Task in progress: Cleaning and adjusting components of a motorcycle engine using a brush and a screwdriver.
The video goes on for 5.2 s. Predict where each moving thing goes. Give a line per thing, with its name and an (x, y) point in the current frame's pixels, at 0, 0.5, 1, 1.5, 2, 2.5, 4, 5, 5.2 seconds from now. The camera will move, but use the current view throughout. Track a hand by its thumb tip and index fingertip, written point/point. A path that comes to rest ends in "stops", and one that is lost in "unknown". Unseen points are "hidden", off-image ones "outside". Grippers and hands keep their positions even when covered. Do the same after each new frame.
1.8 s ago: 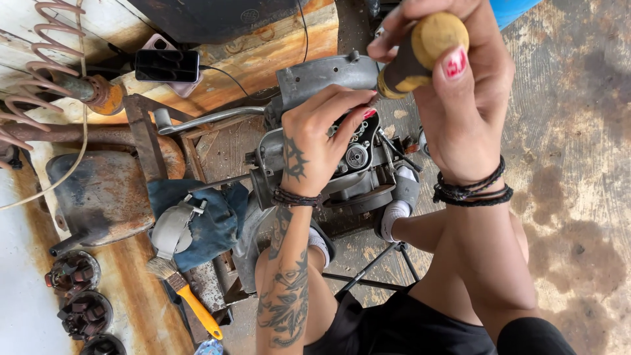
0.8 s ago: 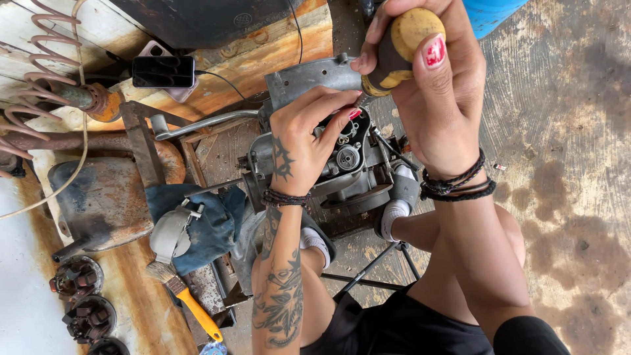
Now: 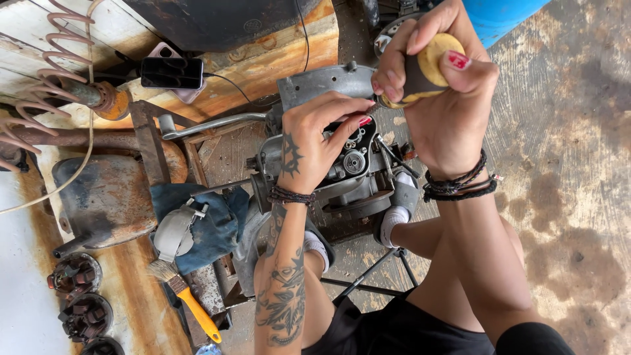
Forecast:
yellow and black screwdriver: (414, 81) (414, 71) (412, 66) (418, 69) (422, 77) (409, 88) (408, 88) (392, 121) (408, 94)
left hand: (365, 114)/(374, 105) (369, 112)/(374, 104) (370, 113)/(371, 104) (371, 115)/(371, 108) (376, 119)/(373, 111) (374, 120)/(369, 115) (381, 115)/(378, 113) (377, 130)/(370, 122) (377, 125)/(363, 121)
right hand: (441, 59)/(420, 54) (448, 46)/(418, 51) (446, 25)/(404, 47) (422, 42)/(414, 68) (446, 25)/(432, 36) (475, 9)/(424, 43) (437, 58)/(416, 40) (441, 74)/(420, 102) (484, 41)/(440, 49)

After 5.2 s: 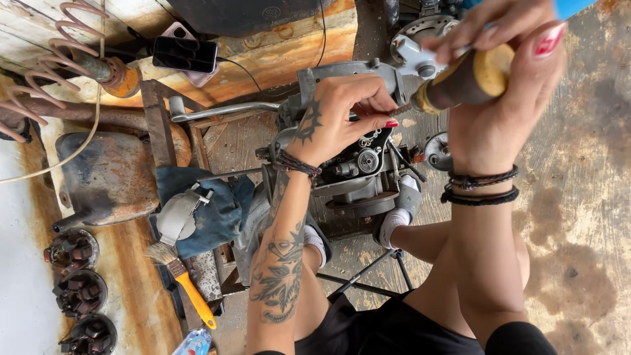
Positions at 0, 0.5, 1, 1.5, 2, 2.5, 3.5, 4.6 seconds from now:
yellow and black screwdriver: (444, 91) (447, 82) (412, 104) (439, 79) (440, 80) (450, 78) (445, 68) (451, 76)
left hand: (402, 121)/(388, 115) (403, 119)/(387, 111) (398, 121)/(382, 120) (401, 113)/(397, 108) (407, 114)/(373, 109) (402, 114)/(405, 111) (403, 111)/(404, 104) (407, 114)/(395, 114)
right hand: (547, 39)/(489, 46) (481, 68)/(511, 22) (437, 88)/(428, 72) (537, 35)/(474, 40) (527, 42)/(471, 36) (544, 32)/(475, 56) (537, 38)/(478, 7) (499, 58)/(504, 7)

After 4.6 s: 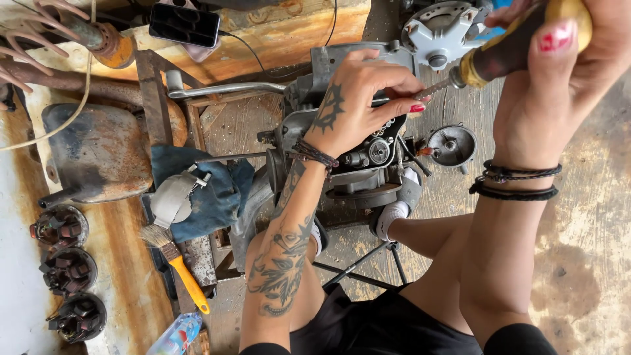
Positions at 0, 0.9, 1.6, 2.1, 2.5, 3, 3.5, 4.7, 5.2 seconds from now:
yellow and black screwdriver: (485, 63) (500, 57) (495, 72) (486, 51) (483, 45) (487, 75) (500, 76) (458, 84) (484, 79)
left hand: (429, 103)/(415, 103) (425, 98)/(436, 82) (426, 107)/(423, 97) (423, 99)/(408, 95) (418, 95)/(425, 87) (435, 110)/(409, 103) (426, 101)/(428, 99) (372, 119)/(381, 74) (390, 126)/(405, 105)
right hand: (552, 44)/outside outside (627, 17)/(561, 5) (612, 19)/outside (581, 22)/outside (618, 53)/(593, 32) outside (488, 92)/(460, 88) (505, 91)/(494, 36)

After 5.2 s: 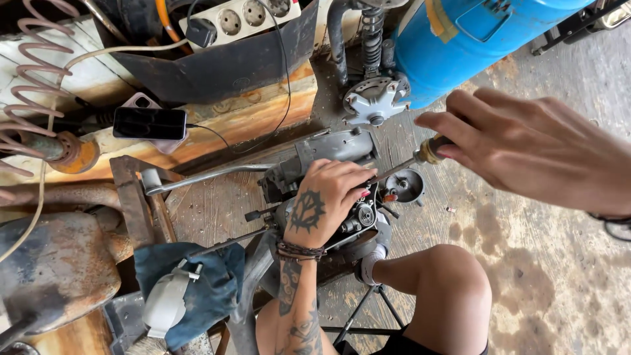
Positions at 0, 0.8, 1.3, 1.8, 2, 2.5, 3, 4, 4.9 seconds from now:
yellow and black screwdriver: (432, 150) (429, 158) (423, 165) (430, 170) (434, 156) (428, 155) (428, 160) (434, 157) (433, 169)
left hand: (368, 191)/(376, 172) (380, 179)/(387, 170) (387, 177)/(398, 166) (392, 178)/(393, 174) (396, 175)/(391, 173) (391, 172)/(398, 167) (396, 173)/(399, 168) (400, 173)/(407, 164) (400, 179)/(402, 173)
right hand: (450, 159)/(432, 124) (471, 169)/(441, 156) (467, 176)/(416, 154) (473, 194)/(440, 148) (470, 172)/(453, 142) (456, 184)/(427, 117) (461, 173)/(436, 140) (467, 164)/(457, 147) (472, 186)/(455, 149)

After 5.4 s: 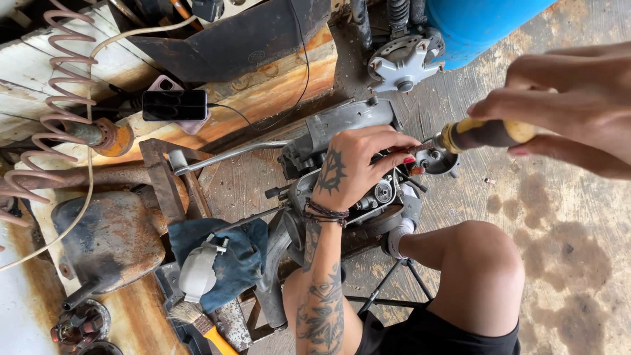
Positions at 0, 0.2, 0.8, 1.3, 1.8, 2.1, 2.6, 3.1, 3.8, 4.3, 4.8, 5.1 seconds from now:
yellow and black screwdriver: (461, 136) (466, 124) (465, 120) (466, 130) (462, 119) (460, 123) (458, 123) (456, 143) (445, 119) (445, 99) (457, 106) (461, 108)
left hand: (416, 152)/(419, 145) (417, 149)/(415, 143) (419, 150)/(414, 144) (418, 150)/(416, 146) (413, 146)/(419, 137) (422, 149)/(411, 145) (420, 148)/(419, 142) (417, 150)/(427, 143) (413, 146)/(409, 141) (406, 146)/(411, 128) (413, 146)/(403, 145) (418, 145)/(408, 143)
right hand: (507, 147)/(479, 113) (506, 145)/(475, 95) (494, 134)/(489, 91) (492, 139)/(484, 106) (492, 139)/(464, 87) (496, 133)/(478, 97) (484, 149)/(474, 84) (507, 154)/(460, 122) (461, 138)/(495, 54) (479, 83)/(459, 84) (483, 82)/(501, 40) (479, 83)/(498, 47)

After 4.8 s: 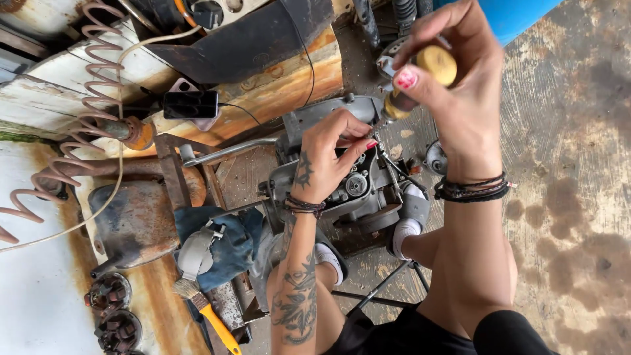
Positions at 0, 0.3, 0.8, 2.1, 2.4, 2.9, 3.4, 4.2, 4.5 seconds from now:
yellow and black screwdriver: (402, 99) (413, 101) (402, 101) (399, 104) (384, 119) (389, 116) (382, 108) (387, 106) (394, 100)
left hand: (376, 139)/(366, 138) (380, 138)/(371, 136) (376, 143)/(380, 127) (375, 141)/(381, 116) (375, 144)/(363, 142) (387, 141)/(356, 139) (384, 141)/(363, 132) (388, 135)/(358, 138) (373, 137)/(375, 126)
right hand: (400, 73)/(424, 34) (415, 76)/(438, 40) (416, 108)/(427, 55) (394, 95)/(391, 39) (395, 121)/(416, 57) (399, 104)/(405, 53) (388, 92)/(390, 62) (382, 86)/(407, 55) (419, 77)/(397, 46)

